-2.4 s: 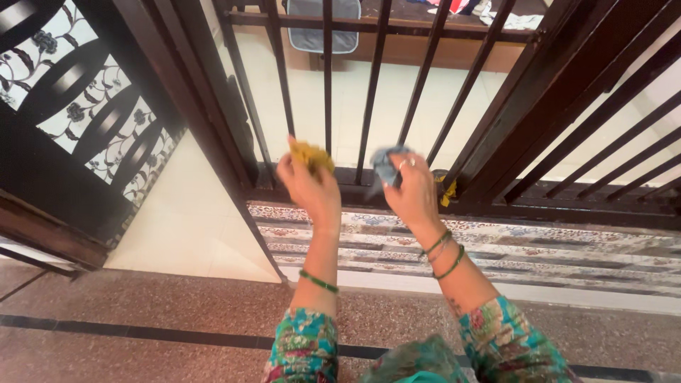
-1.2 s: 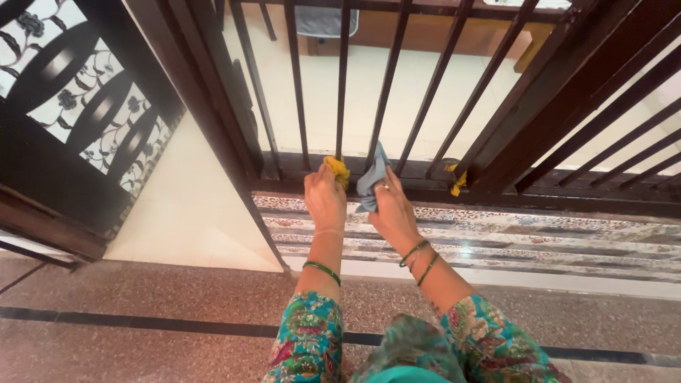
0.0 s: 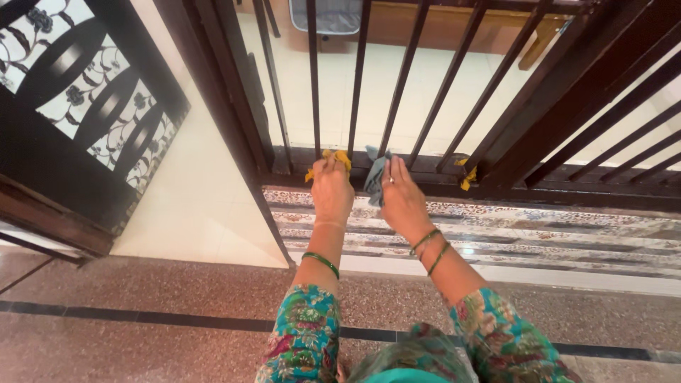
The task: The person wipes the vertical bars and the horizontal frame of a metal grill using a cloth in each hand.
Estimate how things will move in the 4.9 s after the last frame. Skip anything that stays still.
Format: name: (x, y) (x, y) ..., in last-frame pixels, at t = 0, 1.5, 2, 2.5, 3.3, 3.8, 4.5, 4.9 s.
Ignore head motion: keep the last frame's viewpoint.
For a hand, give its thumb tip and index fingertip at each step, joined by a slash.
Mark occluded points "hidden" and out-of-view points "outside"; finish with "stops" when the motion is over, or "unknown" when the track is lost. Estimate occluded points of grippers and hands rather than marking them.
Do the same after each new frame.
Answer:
yellow cloth: (333, 160) (314, 158) (318, 159) (316, 162) (335, 104) (322, 156) (353, 110) (352, 111)
blue-grey cloth: (376, 176) (363, 178) (374, 114) (353, 173) (366, 178) (398, 128) (386, 181) (441, 123)
left hand: (340, 175)/(342, 166) (321, 172)/(319, 154) (323, 168)/(322, 165) (324, 174)/(323, 162) (343, 116)/(337, 116) (328, 164)/(323, 169) (362, 128)/(351, 112) (360, 122)/(350, 109)
right hand: (387, 200)/(388, 163) (375, 181)/(371, 164) (379, 131)/(366, 98) (367, 186)/(352, 160) (377, 190)/(360, 170) (401, 140)/(392, 105) (397, 200)/(381, 183) (425, 140)/(440, 117)

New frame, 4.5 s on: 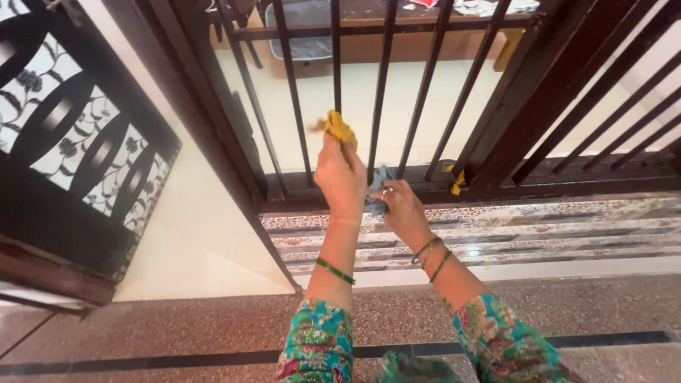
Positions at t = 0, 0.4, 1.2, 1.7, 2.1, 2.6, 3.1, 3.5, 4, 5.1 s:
yellow cloth: (337, 129) (337, 130) (341, 132) (342, 144) (349, 164) (346, 166) (346, 168) (346, 169) (348, 170) (323, 145)
blue-grey cloth: (378, 191) (420, 131) (407, 177) (491, 119) (468, 128) (451, 169) (508, 115) (478, 162) (471, 157) (466, 134)
left hand: (347, 144)/(335, 131) (345, 139)/(334, 128) (346, 138)/(337, 143) (346, 153)/(339, 157) (352, 171)/(344, 172) (348, 173)/(341, 174) (347, 177)/(340, 175) (347, 178)/(339, 175) (348, 179)/(343, 172) (330, 152)/(319, 139)
right hand: (391, 208)/(373, 193) (408, 149)/(419, 126) (401, 178)/(403, 170) (475, 121)/(501, 96) (454, 124)/(464, 117) (438, 169)/(447, 163) (492, 112)/(504, 104) (463, 157)/(471, 156) (457, 157)/(467, 153) (444, 126)/(464, 108)

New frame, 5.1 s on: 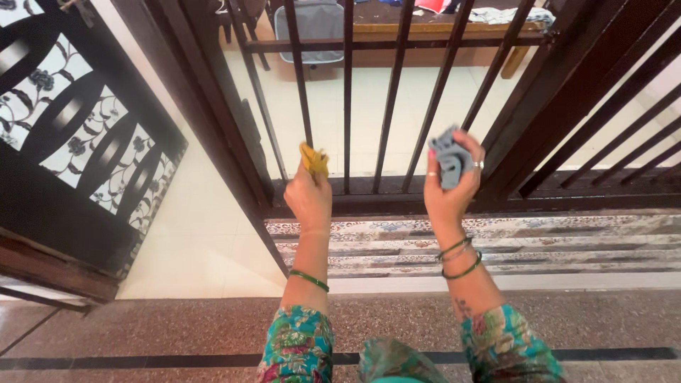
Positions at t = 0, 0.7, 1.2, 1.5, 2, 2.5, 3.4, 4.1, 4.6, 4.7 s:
yellow cloth: (314, 161) (290, 178) (287, 133) (301, 167) (307, 198) (328, 161) (331, 187) (333, 190) (312, 198) (298, 201)
blue-grey cloth: (450, 160) (425, 184) (426, 194) (423, 141) (408, 179) (396, 194) (365, 214) (409, 209) (437, 206) (438, 207)
left hand: (320, 168)/(310, 155) (299, 187)/(275, 168) (289, 146)/(270, 120) (302, 176)/(286, 152) (313, 208)/(293, 188) (326, 176)/(310, 150) (324, 199)/(319, 173) (326, 201)/(321, 175) (314, 211)/(298, 185) (303, 209)/(285, 195)
right hand: (429, 151)/(448, 135) (413, 184)/(415, 170) (404, 192)/(423, 179) (401, 143)/(424, 111) (388, 174)/(402, 164) (378, 198)/(385, 185) (362, 226)/(359, 203) (333, 221)/(332, 212) (435, 210)/(440, 194) (437, 212)/(444, 197)

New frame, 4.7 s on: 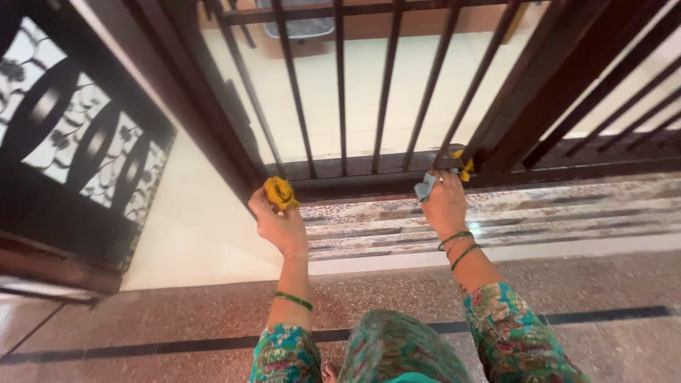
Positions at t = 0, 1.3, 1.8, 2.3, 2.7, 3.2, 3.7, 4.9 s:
yellow cloth: (280, 193) (282, 180) (280, 132) (290, 160) (300, 180) (329, 136) (327, 154) (364, 155)
blue-grey cloth: (426, 186) (477, 188) (480, 129) (459, 173) (456, 136) (435, 153) (423, 181) (398, 191)
left hand: (286, 200)/(266, 187) (289, 184)/(280, 175) (287, 138)/(284, 133) (296, 166)/(289, 160) (301, 187)/(295, 182) (331, 147)/(318, 130) (330, 157)/(325, 153) (363, 160)/(359, 154)
right hand: (425, 191)/(431, 175) (461, 186)/(466, 179) (463, 125)/(479, 107) (444, 170)/(456, 164) (436, 134)/(454, 114) (426, 149)/(436, 136) (409, 185)/(418, 164) (390, 195)/(397, 166)

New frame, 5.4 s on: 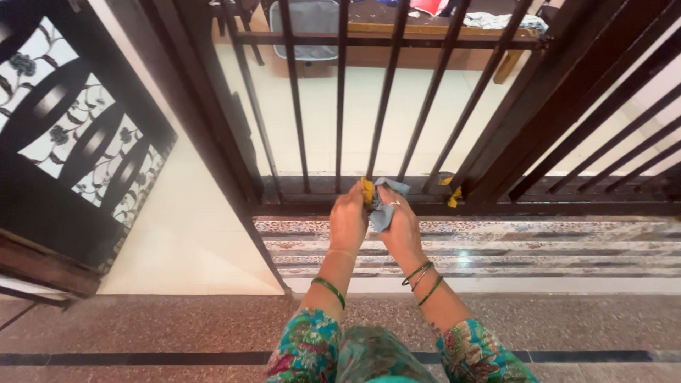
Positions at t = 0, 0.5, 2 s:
yellow cloth: (367, 190) (338, 185) (293, 153)
blue-grey cloth: (384, 206) (382, 196) (370, 156)
left hand: (358, 203)/(360, 183) (330, 198)/(329, 178) (294, 154)/(279, 144)
right hand: (378, 214)/(378, 191) (380, 210)/(377, 185) (352, 150)/(358, 128)

